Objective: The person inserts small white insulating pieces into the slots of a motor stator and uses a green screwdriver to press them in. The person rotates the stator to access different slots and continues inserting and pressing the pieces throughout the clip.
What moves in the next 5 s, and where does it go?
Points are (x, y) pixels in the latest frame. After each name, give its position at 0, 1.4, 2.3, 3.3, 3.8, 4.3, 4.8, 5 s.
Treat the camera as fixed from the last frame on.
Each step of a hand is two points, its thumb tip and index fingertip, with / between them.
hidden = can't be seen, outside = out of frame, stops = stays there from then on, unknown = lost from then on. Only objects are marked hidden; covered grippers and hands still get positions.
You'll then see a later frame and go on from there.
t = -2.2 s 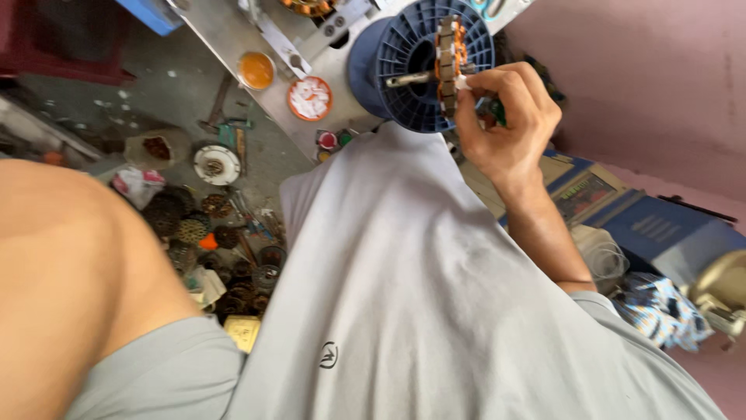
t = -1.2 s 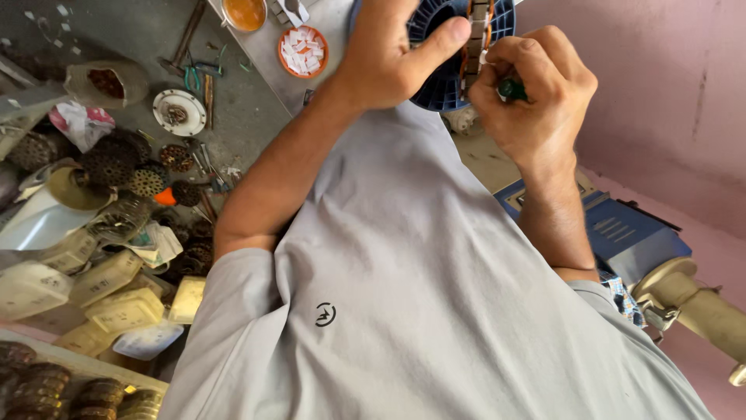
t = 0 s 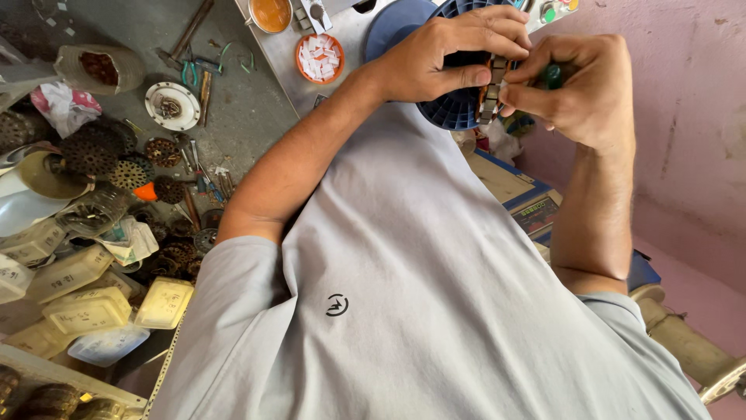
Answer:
copper-wound motor stator with shaft: (493, 84) (491, 80) (489, 80) (467, 63) (448, 56) (457, 36) outside (413, 47)
green-handled screwdriver: (550, 77) (561, 83) (561, 62) (525, 96) (517, 105) (509, 115) (498, 127) (458, 171)
left hand: (497, 84)/(522, 55) (479, 107)/(521, 43) (473, 107)/(517, 47) (463, 78)/(474, 16) (441, 54)/(456, 19) (454, 47)/(459, 41) (449, 192)/(447, 189) (417, 237)/(409, 237)
right hand: (508, 85)/(517, 82) (496, 85)/(512, 80) (499, 79)/(512, 74) (495, 82)/(510, 70) (481, 90)/(501, 56) (478, 99)/(509, 51) (571, 6)/(477, 26) (500, 59)/(402, 84)

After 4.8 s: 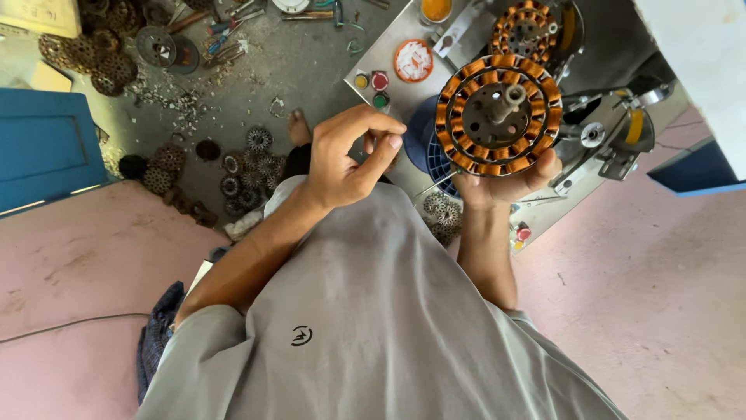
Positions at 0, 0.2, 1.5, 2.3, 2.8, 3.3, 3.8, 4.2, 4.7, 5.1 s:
copper-wound motor stator with shaft: (498, 115) (454, 113) outside outside outside stops
copper-wound motor stator with shaft: (525, 33) (525, 33) (525, 33) (525, 33) (525, 33) (525, 33) (525, 33) (525, 33) (529, 47) (520, 49)
green-handled screwdriver: (449, 177) (397, 173) hidden outside outside outside (363, 99) (419, 233) (430, 222) (439, 213)
left hand: (397, 135)/(400, 131) (347, 122)/(345, 113) outside (198, 47)/(198, 60) outside outside (340, 47)/(349, 43) (468, 98)/(473, 92) (578, 50)/(582, 27) (570, 42)/(561, 32)
right hand: (554, 151)/(512, 101) (502, 127)/(450, 73) outside outside outside outside (348, 101)/(361, 79) (414, 218)/(415, 213) (472, 190)/(473, 191) (479, 188)/(479, 183)

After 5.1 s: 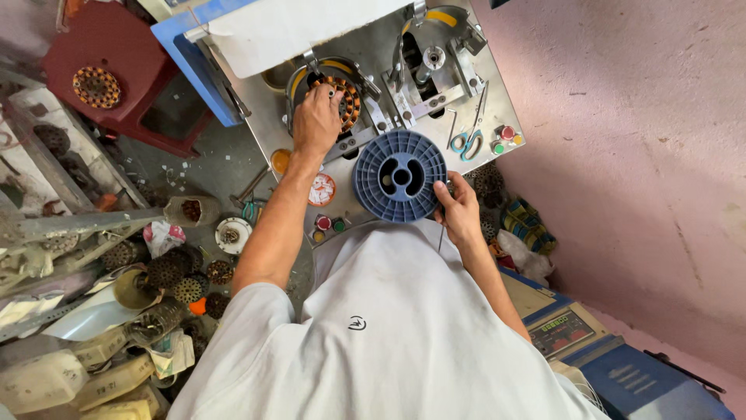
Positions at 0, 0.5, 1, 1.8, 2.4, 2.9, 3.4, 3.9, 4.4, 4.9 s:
green-handled screwdriver: (444, 222) (454, 188) (458, 151) (473, 152) (466, 135) (472, 127) (421, 119) hidden hidden hidden
metal hex key: (451, 127) (451, 127) (451, 127) (451, 127) hidden hidden hidden (363, 126) (360, 136) hidden
left hand: (343, 85)/(333, 88) (340, 84)/(331, 79) (335, 70)/(327, 70) (360, 61)/(353, 62) (359, 55)/(351, 59) (345, 86)/(312, 70) (344, 94)/(332, 92) (344, 94)/(321, 83) (353, 104)/(355, 103) (339, 112)/(338, 107)
right hand: (436, 181)/(432, 176) (437, 162)/(435, 159) (437, 147)/(437, 139) (450, 140)/(447, 143) (459, 89)/(460, 89) (445, 105)/(445, 96) (396, 120)/(391, 115) (372, 113)/(366, 115) (360, 135)/(357, 129) (356, 143)/(355, 130)

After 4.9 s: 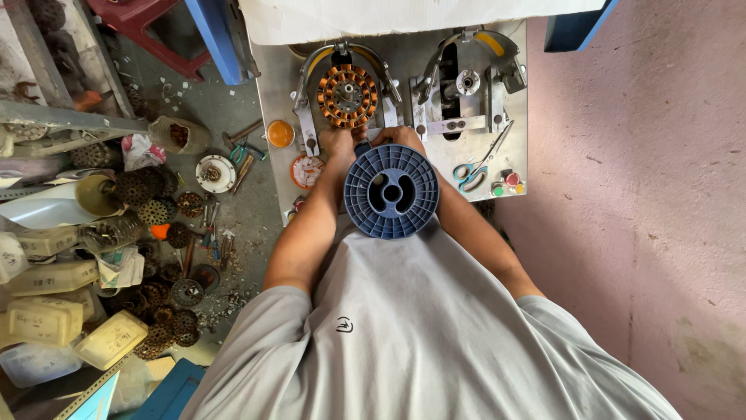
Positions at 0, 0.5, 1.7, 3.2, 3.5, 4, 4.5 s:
green-handled screwdriver: hidden hidden hidden hidden (465, 185) outside (577, 351)
metal hex key: hidden hidden (370, 133) hidden hidden (444, 186) (444, 186)
left hand: (352, 108)/(352, 102) (355, 119)/(355, 104) (352, 110)/(353, 111) (372, 131)/(366, 132) (362, 86)/(345, 70) (373, 80)/(358, 78) (369, 80)/(358, 74)
right hand: (355, 152)/(359, 138) (356, 147)/(358, 137) (356, 135)/(371, 140) (426, 172)/(420, 164) (438, 179)/(446, 176) outside outside

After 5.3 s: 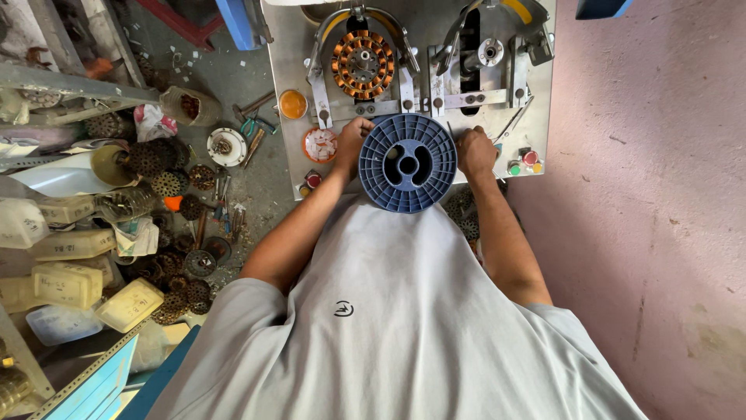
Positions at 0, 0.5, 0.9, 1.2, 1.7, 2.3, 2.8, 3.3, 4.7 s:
metal hex key: (451, 132) (415, 117) (382, 103) (387, 103) (394, 102) (403, 102) (399, 94) (400, 99) (452, 137)
left hand: (394, 122)/(385, 118) (411, 94)/(420, 88) (377, 77)/(373, 66) (377, 73)/(369, 60) (378, 81)/(368, 65) (383, 72)/(379, 62) (388, 79)/(383, 66) (387, 84)/(385, 60) (381, 56)/(372, 53)
right hand: (448, 136)/(454, 135) (394, 123)/(397, 118) (377, 97)/(376, 93) (376, 100)/(377, 94) (379, 105)/(374, 97) (378, 96)/(378, 89) (395, 78)/(394, 71) (391, 88)/(395, 78) (464, 151)/(476, 140)

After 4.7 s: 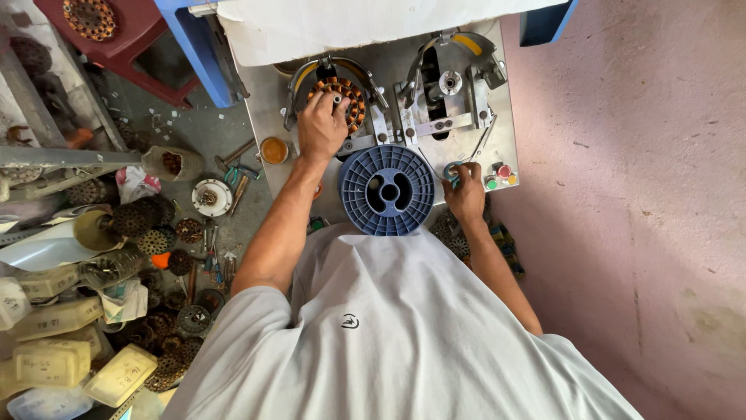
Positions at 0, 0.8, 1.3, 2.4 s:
copper-wound motor stator with shaft: (337, 106) (334, 104) (328, 105) (396, 169)
left hand: (349, 98)/(341, 96) (347, 105)/(340, 101) (323, 132)/(303, 124) (382, 201)/(365, 180)
right hand: (440, 174)/(449, 162) (431, 153)/(433, 153) (326, 119)/(332, 89) (403, 160)/(413, 162)

